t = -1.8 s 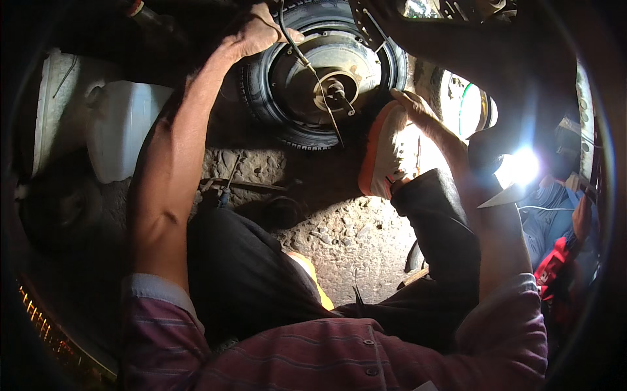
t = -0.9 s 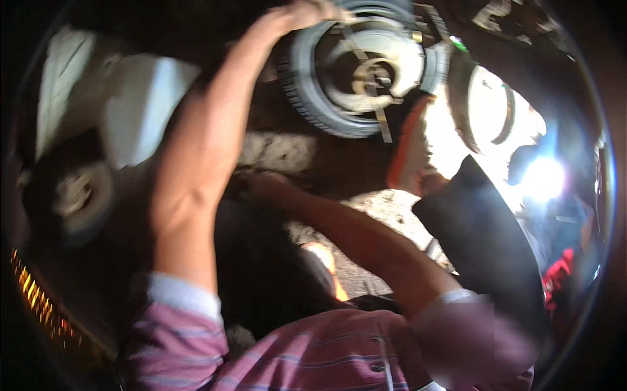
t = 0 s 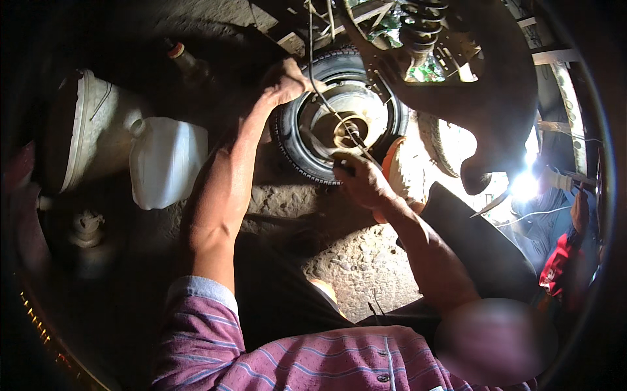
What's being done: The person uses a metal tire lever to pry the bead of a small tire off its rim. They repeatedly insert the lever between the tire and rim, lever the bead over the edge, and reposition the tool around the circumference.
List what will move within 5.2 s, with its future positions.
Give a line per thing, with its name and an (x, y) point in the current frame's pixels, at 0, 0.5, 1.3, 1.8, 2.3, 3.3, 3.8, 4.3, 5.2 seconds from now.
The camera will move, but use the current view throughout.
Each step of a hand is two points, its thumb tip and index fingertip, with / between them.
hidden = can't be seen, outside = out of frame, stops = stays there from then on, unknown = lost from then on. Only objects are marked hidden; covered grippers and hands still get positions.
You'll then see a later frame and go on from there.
screwdriver-style metal tire lever with dark handle: (328, 156) (327, 151) (328, 146) (325, 145) (323, 153) (324, 147) (320, 156) (289, 158) (273, 159)
left hand: (314, 84)/(299, 80) (311, 83)/(308, 81) (309, 84)/(309, 81) (312, 85)/(310, 84) (309, 82)/(315, 81) (318, 83)/(319, 82) (314, 82)/(310, 80) (321, 87)/(313, 78) (312, 82)/(289, 88)
right hand: (335, 172)/(333, 159) (337, 165)/(341, 148) (339, 161)/(341, 151) (330, 161)/(337, 142) (329, 167)/(330, 169) (329, 159)/(336, 149) (323, 162)/(318, 173) (274, 166)/(274, 177) (253, 163)/(254, 170)

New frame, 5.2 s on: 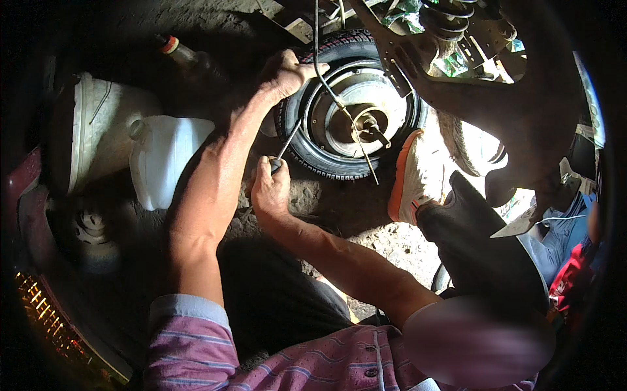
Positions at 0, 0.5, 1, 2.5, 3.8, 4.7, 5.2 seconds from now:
screwdriver-style metal tire lever with dark handle: (280, 155) (297, 159) (330, 173) (344, 154) (372, 159) (359, 149) (351, 146)
left hand: (322, 70)/(299, 76) (310, 108)/(301, 111) (309, 106)/(300, 109) (312, 104)/(305, 102) (310, 108)/(305, 100) stops
right hand: (260, 158)/(261, 165) (285, 168)/(282, 175) (333, 193)/(330, 187) (349, 162)/(358, 147) (397, 150)/(392, 149) (387, 143)/(379, 145) (373, 143)/(371, 151)

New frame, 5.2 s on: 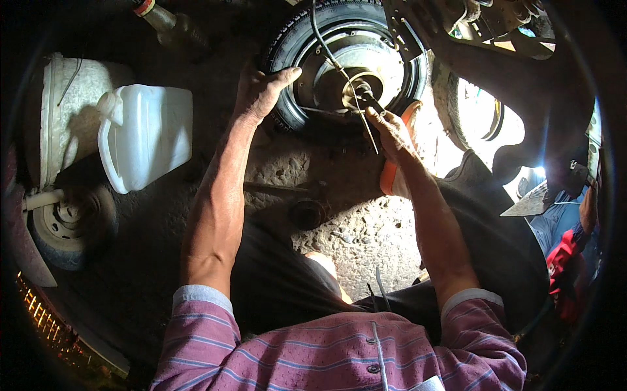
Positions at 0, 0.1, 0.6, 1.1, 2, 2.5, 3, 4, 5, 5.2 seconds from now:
screwdriver-style metal tire lever with dark handle: (342, 114) (342, 115) (369, 131) (374, 161) (331, 90) (321, 79) (318, 83) (308, 99) (271, 120) (283, 117)
left hand: (299, 71)/(293, 63) (298, 70)/(291, 59) (299, 64)/(290, 66) (303, 55)/(299, 52) (298, 47)/(295, 48) (297, 45)/(292, 40) (293, 49)/(294, 32) (298, 51)/(298, 49) (298, 49)/(294, 47) (278, 47)/(295, 37)
right hand: (367, 111)/(363, 121) (366, 115)/(361, 122) (384, 142)/(384, 140) (390, 181)/(402, 175) (339, 95)/(358, 90) (329, 82)/(353, 80) (324, 88)/(355, 86) (313, 101)/(322, 114) (259, 131)/(263, 133) (267, 120)/(259, 121)

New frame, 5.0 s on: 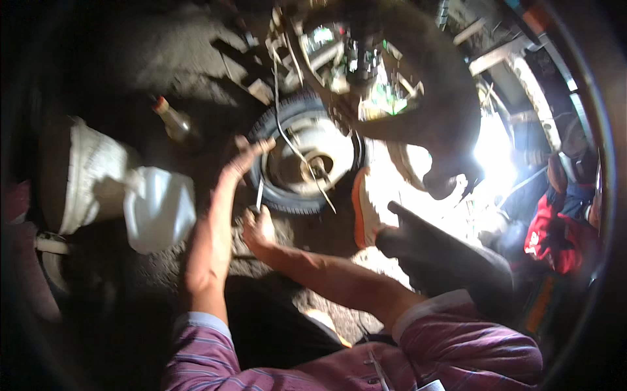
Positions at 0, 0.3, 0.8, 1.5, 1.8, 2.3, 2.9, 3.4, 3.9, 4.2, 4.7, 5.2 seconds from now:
screwdriver-style metal tire lever with dark handle: (259, 200) (268, 197) (265, 200) (252, 204) (253, 202) (261, 205) (267, 201) (267, 201) (265, 202) (265, 203) (269, 202) (277, 195)
small round gray cup: hidden hidden hidden hidden hidden hidden hidden (232, 167) (207, 167) stops
left hand: (273, 141)/(270, 139) (257, 139)/(270, 129) (269, 142)/(273, 139) (250, 146)/(237, 143) (249, 151)/(242, 148) (258, 160)/(261, 157) (247, 158)/(241, 152) (244, 180)/(233, 159) (266, 162)/(241, 153) (270, 158)/(259, 149) stops
right hand: (250, 210)/(253, 212) (255, 201)/(249, 203) (253, 209)/(256, 207) (244, 213)/(250, 216) (246, 213)/(250, 217) (252, 212)/(257, 216) (256, 210)/(257, 212) (256, 213)/(258, 214) (255, 213)/(257, 215) (255, 214)/(257, 216) (261, 213)/(262, 218) (274, 203)/(274, 213)

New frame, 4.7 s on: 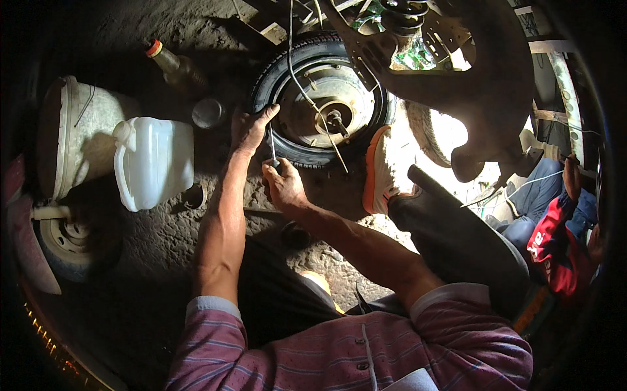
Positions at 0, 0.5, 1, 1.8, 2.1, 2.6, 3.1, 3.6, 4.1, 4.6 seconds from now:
screwdriver-style metal tire lever with dark handle: (273, 153) (282, 147) (296, 146) (293, 124) (294, 120) (296, 127) (299, 134) (300, 149) (288, 160) (277, 163)
right hand: (264, 166)/(265, 171) (278, 156)/(278, 167) (309, 171)/(309, 151) (307, 116)/(307, 110) (314, 107)/(308, 99) (312, 118)/(310, 110) (313, 138)/(321, 128) (296, 148)/(301, 156) (285, 173)/(287, 173) (266, 178)/(275, 170)

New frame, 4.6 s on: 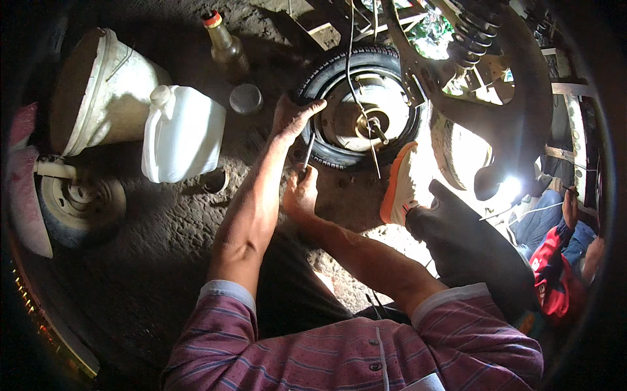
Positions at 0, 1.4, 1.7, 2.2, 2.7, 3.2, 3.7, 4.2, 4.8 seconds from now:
screwdriver-style metal tire lever with dark handle: (307, 160) (307, 161) (309, 161) (318, 162) (321, 163) (316, 156) (313, 153) (304, 149) (338, 145)
left hand: (323, 101)/(317, 93) (338, 73)/(330, 67) (304, 81)/(316, 72) (320, 113)/(307, 104) (320, 114)/(308, 105) (317, 114)/(303, 103) (316, 106)/(304, 98) (320, 91)/(310, 94) (321, 95)/(303, 99)
right hand: (293, 173)/(302, 166) (293, 180)/(303, 170) (296, 177)/(305, 168) (310, 174)/(310, 172) (313, 178)/(317, 178) (305, 170)/(309, 181) (302, 165)/(306, 177) (302, 154)/(303, 166) (346, 164)/(344, 157)

